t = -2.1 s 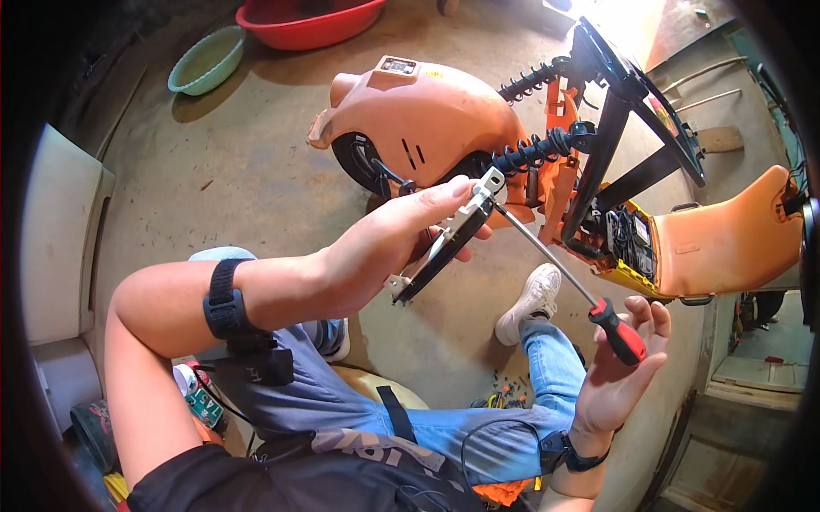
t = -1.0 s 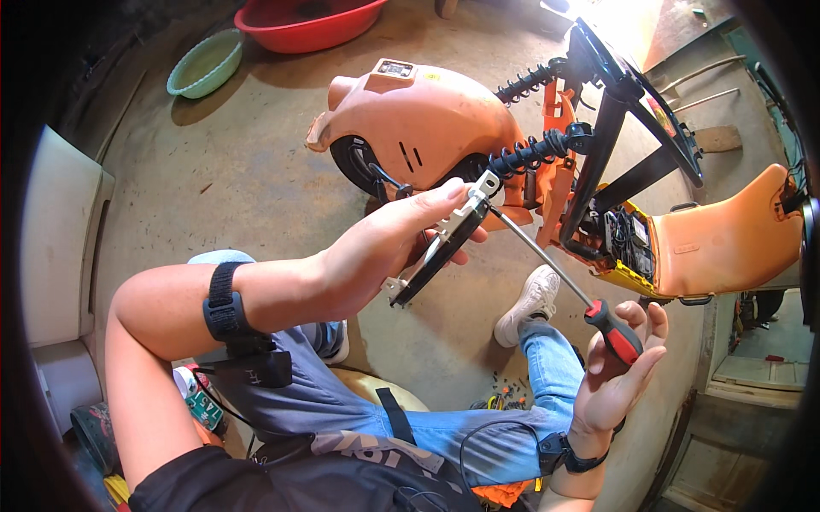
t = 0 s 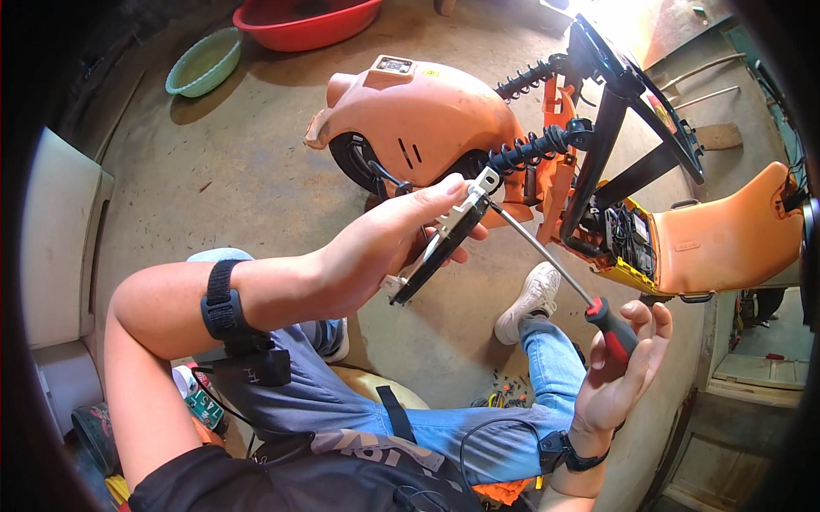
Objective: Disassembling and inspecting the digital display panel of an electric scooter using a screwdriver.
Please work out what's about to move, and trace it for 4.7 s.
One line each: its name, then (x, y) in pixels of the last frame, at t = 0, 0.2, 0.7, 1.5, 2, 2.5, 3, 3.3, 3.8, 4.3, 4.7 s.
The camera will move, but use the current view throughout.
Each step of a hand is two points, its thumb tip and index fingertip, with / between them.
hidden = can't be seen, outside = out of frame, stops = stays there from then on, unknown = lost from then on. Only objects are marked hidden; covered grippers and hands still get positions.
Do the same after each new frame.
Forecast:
red and black screwdriver: (600, 314) (604, 314) (601, 316) (585, 337) (558, 348) (547, 346) stops
digital display panel in white housing: (444, 229) (445, 230) (445, 237) (462, 279) (479, 316) (474, 317) (475, 317) (477, 318) stops
dark oval display cover: (442, 252) (442, 253) (445, 256) (462, 295) (484, 333) (479, 335) (476, 338) (477, 339) stops
right hand: (652, 344)/(651, 299) (655, 351)/(661, 305) (631, 359)/(655, 310) (641, 342)/(623, 302) (512, 337)/(542, 333) (506, 328)/(535, 326) (506, 327)/(531, 326) (508, 330)/(535, 320) (514, 329)/(535, 327) stops

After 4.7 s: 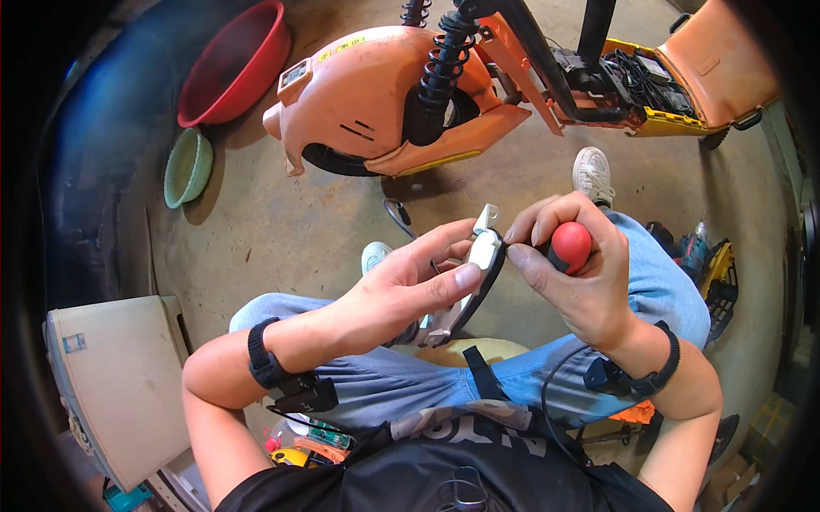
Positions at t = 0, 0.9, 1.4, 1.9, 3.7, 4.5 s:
red and black screwdriver: (568, 248) hidden hidden (423, 357) (483, 291) (487, 291)
digital display panel in white housing: (479, 257) (361, 215) (356, 193) (329, 195) (453, 244) (435, 261)
dark oval display cover: (486, 284) (367, 229) (358, 222) (334, 191) (463, 262) (458, 259)
left hand: (473, 264)/(482, 224) (326, 145)/(403, 169) (314, 131)/(388, 158) (285, 132)/(357, 129) (453, 245)/(462, 215) (429, 214)/(468, 220)
right hand: (519, 251)/(539, 238) (467, 221)/(468, 214) (472, 227)/(476, 221) (374, 355)/(388, 343) (431, 313)/(446, 270) (440, 310)/(442, 279)

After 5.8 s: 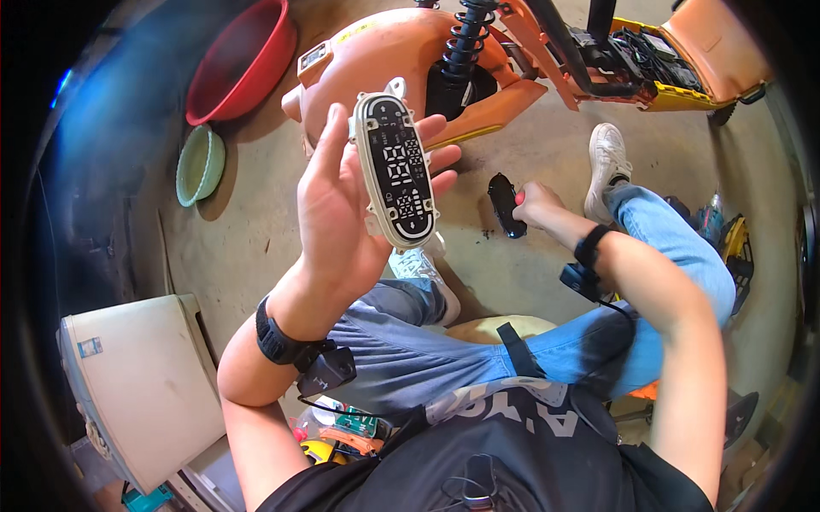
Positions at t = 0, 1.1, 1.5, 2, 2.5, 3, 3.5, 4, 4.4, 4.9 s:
red and black screwdriver: (520, 198) (503, 170) (612, 172) (613, 167) (610, 170) (609, 172) (590, 179) (589, 172) (592, 164) (598, 161)
digital display panel in white housing: (396, 169) (410, 169) (402, 176) (406, 165) (411, 162) (396, 148) (377, 136) (385, 148) (393, 148) (399, 155)
left hand: (334, 111)/(413, 103) (342, 109)/(434, 107) (322, 120)/(422, 109) (326, 115)/(419, 101) (331, 110)/(422, 102) (317, 113)/(393, 91) (301, 123)/(360, 83) (313, 113)/(380, 94) (329, 108)/(395, 98) (327, 110)/(396, 100)
right hand: (519, 214)/(521, 202) (479, 175)/(510, 186) (695, 97)/(632, 129) (702, 158)/(661, 154) (701, 163)/(657, 160) (700, 135)/(644, 150) (666, 135)/(607, 180) (662, 154)/(630, 164) (681, 184)/(656, 148) (711, 186)/(663, 148)

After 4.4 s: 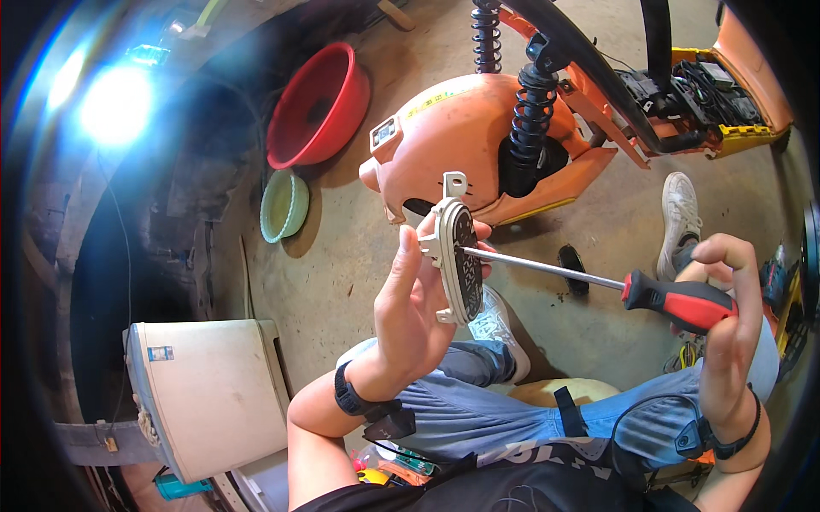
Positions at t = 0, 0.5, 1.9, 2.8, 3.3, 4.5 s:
left hand: (397, 226)/(460, 203) (395, 226)/(462, 201) (407, 225)/(472, 205) (405, 226)/(470, 205) (409, 227)/(479, 218) (403, 225)/(466, 206)
right hand: (713, 329)/(709, 259) (740, 339)/(716, 257) (715, 325)/(724, 259) (722, 327)/(734, 253) (720, 319)/(736, 247) (716, 320)/(709, 259)

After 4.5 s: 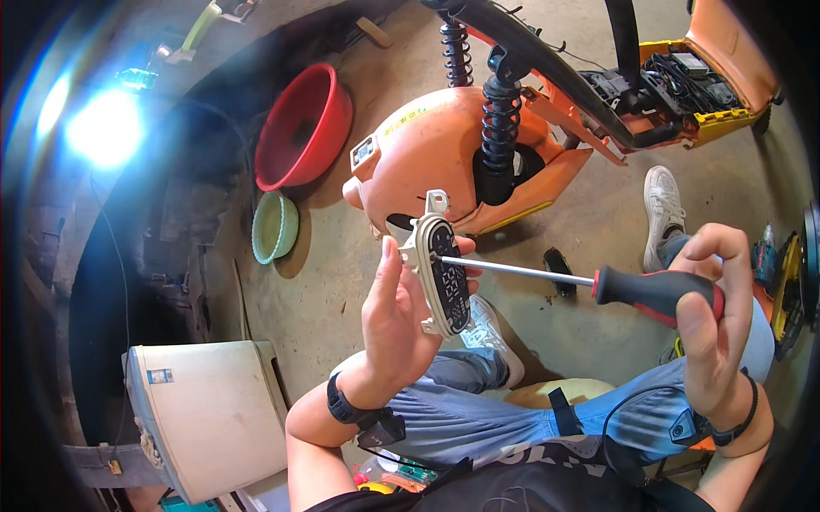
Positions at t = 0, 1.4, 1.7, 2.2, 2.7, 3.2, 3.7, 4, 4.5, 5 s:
red and black screwdriver: (610, 285) (613, 283) (608, 283) (615, 289) (645, 280) (660, 274) (669, 277) (675, 277) (679, 275) (680, 306)
digital display panel in white housing: (443, 274) (446, 275) (444, 275) (453, 279) (468, 281) (477, 284) (479, 284) (467, 287) (460, 277) (468, 277)
left hand: (381, 239)/(441, 217) (383, 237)/(445, 217) (381, 240)/(442, 219) (397, 239)/(456, 225) (414, 234)/(481, 230) (423, 237)/(490, 233) (435, 238)/(496, 237) (450, 250)/(492, 234) (477, 281)/(489, 231) (489, 283)/(494, 230)
right hand: (688, 303)/(683, 245) (697, 325)/(706, 234) (706, 302)/(685, 250) (696, 321)/(697, 233) (739, 303)/(712, 212) (735, 298)/(729, 208) (725, 325)/(748, 239) (734, 317)/(749, 237) (742, 310)/(752, 237) (756, 306)/(741, 219)

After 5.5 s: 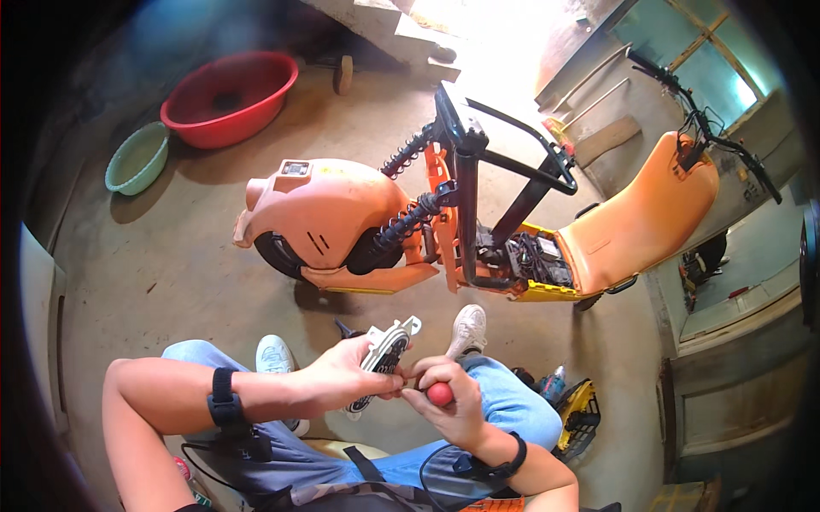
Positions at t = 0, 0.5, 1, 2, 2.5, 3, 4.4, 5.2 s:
red and black screwdriver: (439, 393) (432, 357) (392, 330) (391, 322) (390, 318) (434, 343) (509, 344) (495, 338)
digital display panel in white housing: (382, 361) (363, 342) (348, 280) (366, 269) (358, 249) (338, 286) (346, 288) (346, 294)
left hand: (405, 382)/(407, 350) (390, 354)/(378, 339) (370, 304)/(360, 294) (375, 305)/(372, 281) (379, 278)/(376, 261) (355, 259)/(359, 263) (316, 230)/(379, 248) (320, 231)/(376, 257)
right hand: (404, 395)/(423, 382) (403, 356)/(414, 343) (385, 341)/(388, 335) (354, 360)/(360, 353) (373, 318)/(377, 322) (448, 319)/(442, 322) (550, 378)/(558, 343) (539, 370)/(540, 334)

